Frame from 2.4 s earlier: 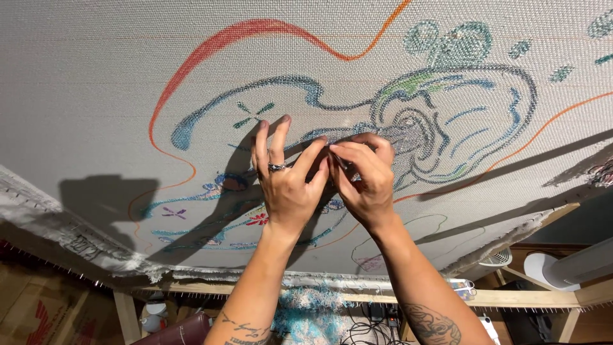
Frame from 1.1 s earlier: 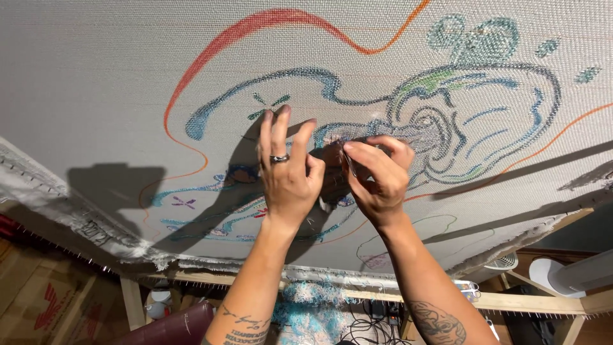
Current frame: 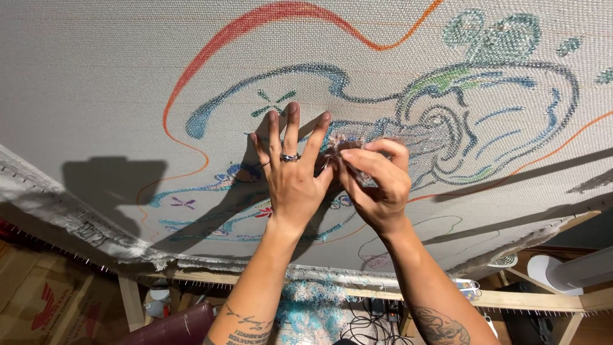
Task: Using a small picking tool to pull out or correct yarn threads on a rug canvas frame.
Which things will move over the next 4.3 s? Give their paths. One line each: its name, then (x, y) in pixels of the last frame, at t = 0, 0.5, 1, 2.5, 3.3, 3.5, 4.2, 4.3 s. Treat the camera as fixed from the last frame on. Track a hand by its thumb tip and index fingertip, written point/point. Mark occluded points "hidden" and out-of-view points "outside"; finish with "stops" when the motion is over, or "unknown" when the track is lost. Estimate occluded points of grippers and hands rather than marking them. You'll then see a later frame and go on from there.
left hand: (336, 155)/(331, 117) (338, 153)/(330, 116) (336, 158)/(332, 117) (325, 171)/(320, 131) (326, 175)/(319, 135) (325, 173)/(318, 134) (333, 158)/(329, 132) (333, 146)/(335, 134)

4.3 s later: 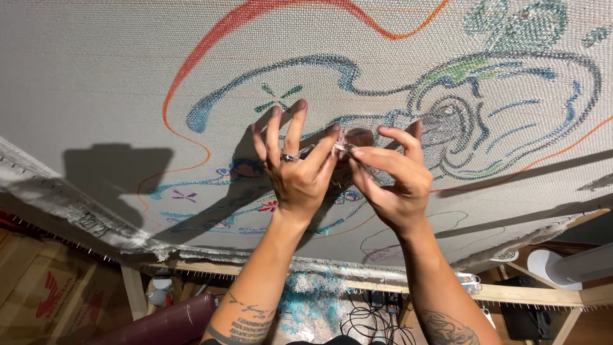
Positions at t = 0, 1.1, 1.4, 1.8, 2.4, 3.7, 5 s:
small metal tweezers: (362, 164) (366, 161) (366, 156) (385, 157) (379, 164) (374, 159) (373, 161)
pale yarn tuft: hidden (345, 139) (353, 133) (361, 137) (320, 134) hidden hidden
left hand: (340, 142)/(342, 129) (331, 167)/(319, 117) (344, 160)/(338, 120) (348, 138)/(346, 129) (316, 134)/(312, 137) (343, 155)/(339, 109) (341, 158)/(338, 110)
right hand: (354, 159)/(355, 156) (351, 153)/(355, 147) (352, 144)/(354, 141) (368, 150)/(373, 148) (365, 153)/(370, 152) (361, 150)/(363, 147) (359, 151)/(361, 148)

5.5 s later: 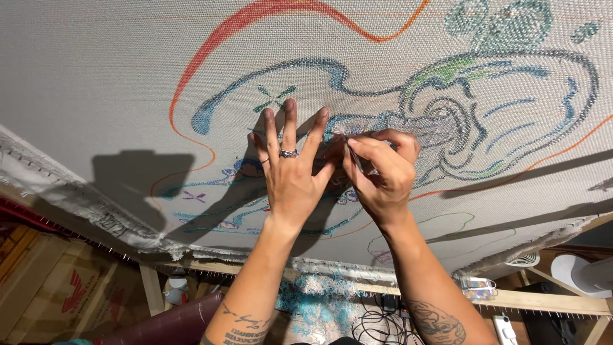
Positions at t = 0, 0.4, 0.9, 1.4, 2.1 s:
pale yarn tuft: (341, 137) (341, 137) (334, 151) (328, 151) hidden
left hand: (336, 158)/(328, 113) (335, 158)/(327, 112) (333, 159)/(327, 113) (334, 162)/(326, 115) (313, 196)/(317, 185)
right hand: (345, 148)/(346, 142) (345, 152)/(348, 147) (341, 160)/(343, 156) (331, 159)/(334, 154) (339, 155)/(341, 148)

